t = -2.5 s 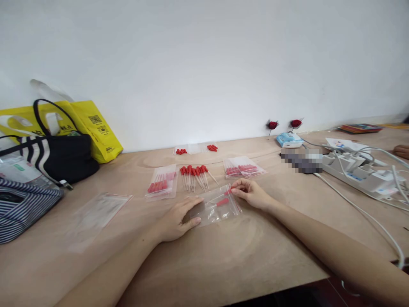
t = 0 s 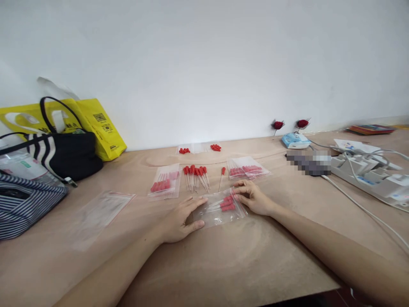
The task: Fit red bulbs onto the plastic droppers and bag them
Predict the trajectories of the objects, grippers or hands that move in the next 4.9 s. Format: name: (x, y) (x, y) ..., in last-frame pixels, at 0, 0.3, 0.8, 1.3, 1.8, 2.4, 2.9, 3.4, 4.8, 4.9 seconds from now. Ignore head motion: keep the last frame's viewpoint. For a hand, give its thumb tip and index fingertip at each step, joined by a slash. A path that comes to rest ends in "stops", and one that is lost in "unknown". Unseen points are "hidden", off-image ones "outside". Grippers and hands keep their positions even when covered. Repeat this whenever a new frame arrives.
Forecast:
dropper with red bulb: (222, 177) (222, 177) (221, 176) (224, 171) (257, 188) (252, 193) (244, 207) (234, 212) hidden hidden
right hand: (235, 197)/(230, 195) (233, 195)/(231, 197) (224, 174)/(223, 169) (225, 161)/(225, 154) (263, 175)/(259, 174) (255, 184)/(255, 181) (244, 202)/(242, 199) (239, 202)/(239, 206) (205, 165)/(208, 167) (212, 158)/(213, 160)

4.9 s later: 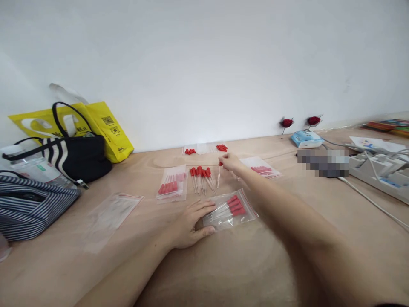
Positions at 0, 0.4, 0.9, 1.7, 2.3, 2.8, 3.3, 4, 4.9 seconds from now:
clear zip bag: (229, 211) (232, 212) (232, 213) (231, 212) (230, 209) (230, 212) (242, 193) (236, 173) (239, 170)
clear zip bag: (112, 218) (112, 218) (112, 218) (112, 218) (112, 218) (112, 218) (112, 218) (112, 218) (126, 207)
dropper with red bulb: (219, 172) (261, 182) (247, 188) (234, 199) (225, 203) hidden hidden hidden hidden
left hand: (214, 230)/(219, 208) (215, 229)/(219, 209) (215, 229)/(219, 208) (215, 229)/(220, 207) (215, 229)/(219, 206) (215, 230)/(220, 207) (213, 224)/(218, 202) (208, 220)/(212, 202) (135, 204)/(136, 198)
right hand: (219, 158)/(220, 161) (273, 167)/(271, 170) (259, 178)/(259, 180) (246, 196)/(245, 190) (234, 194)/(238, 189) (236, 194)/(243, 198) (253, 176)/(259, 181) (236, 173)/(242, 177) unknown

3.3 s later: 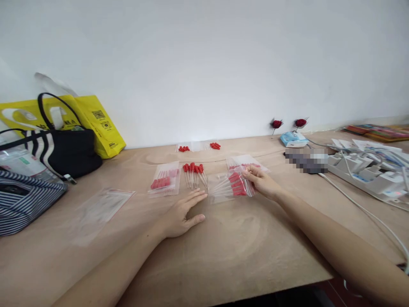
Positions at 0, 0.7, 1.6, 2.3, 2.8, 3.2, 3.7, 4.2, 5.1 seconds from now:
clear zip bag: (231, 186) (227, 168) stops
clear zip bag: (102, 213) (102, 213) (116, 201) (202, 210) (202, 209) (202, 210) (211, 207) (211, 208) (216, 203)
dropper with red bulb: hidden hidden (203, 174) (203, 174) (204, 173) (215, 167) (244, 183) (244, 185) (227, 202)
left hand: (204, 216)/(209, 196) (199, 212)/(203, 196) (126, 199)/(127, 193) (211, 227)/(214, 205) (211, 225)/(214, 203) (211, 225)/(214, 203) (221, 220)/(221, 200) (220, 220)/(222, 199) (230, 212)/(228, 195)
right hand: (242, 171)/(247, 176) (227, 169)/(232, 173) unknown

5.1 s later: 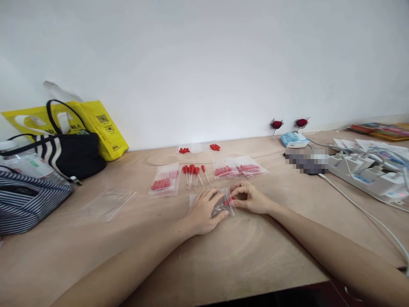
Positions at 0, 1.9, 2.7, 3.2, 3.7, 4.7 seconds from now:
dropper with red bulb: (225, 203) (219, 210) (219, 208) (219, 208) (220, 209) hidden
dropper with red bulb: hidden (211, 163) (246, 181) (244, 183) (223, 201) hidden
left hand: (227, 213)/(226, 197) (202, 224)/(210, 210) (204, 221)/(211, 209) (204, 222)/(211, 207) (204, 223)/(211, 202) (203, 223)/(211, 209)
right hand: (231, 203)/(231, 200) (204, 158)/(205, 149) (247, 175)/(252, 169) (246, 178)/(251, 174) (232, 199)/(230, 198) (198, 167)/(200, 160)

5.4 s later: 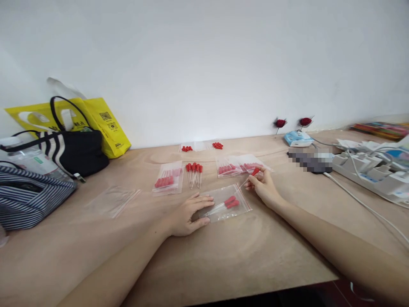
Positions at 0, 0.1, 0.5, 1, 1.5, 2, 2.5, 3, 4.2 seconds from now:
dropper with red bulb: (249, 178) (247, 180) (232, 189) (223, 198) hidden hidden hidden hidden hidden
dropper with red bulb: hidden hidden hidden hidden (200, 174) (200, 173) (236, 169) (247, 180) (223, 199)
right hand: (249, 175)/(255, 167) (247, 175)/(253, 173) (238, 190)/(239, 187) (232, 194)/(233, 198) (230, 175)/(229, 176) (196, 164)/(198, 165) (245, 154)/(246, 161) (257, 170)/(258, 174) (229, 178)/(228, 180)

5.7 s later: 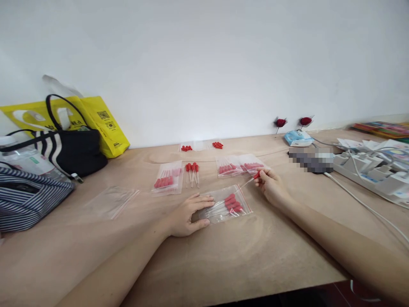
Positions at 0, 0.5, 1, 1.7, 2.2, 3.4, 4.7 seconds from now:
clear zip bag: (224, 204) (224, 203) (224, 203) (227, 204) (232, 165) stops
clear zip bag: (112, 202) (112, 202) (112, 202) (112, 202) (111, 202) (223, 201) (227, 200)
dropper with red bulb: (249, 181) (231, 192) (224, 196) hidden hidden hidden hidden
dropper with red bulb: hidden hidden hidden hidden hidden (195, 173) (189, 195)
left hand: (208, 223)/(217, 205) (207, 223)/(215, 200) (207, 222)/(215, 200) (209, 223)/(218, 204) (141, 193)/(139, 187) (200, 173)/(202, 172) (181, 182)/(178, 184)
right hand: (257, 169)/(259, 172) (242, 187)/(242, 185) (232, 190)/(232, 191) (232, 185)/(238, 190) (246, 154)/(247, 162) (233, 205)/(223, 198) (234, 206)/(226, 198)

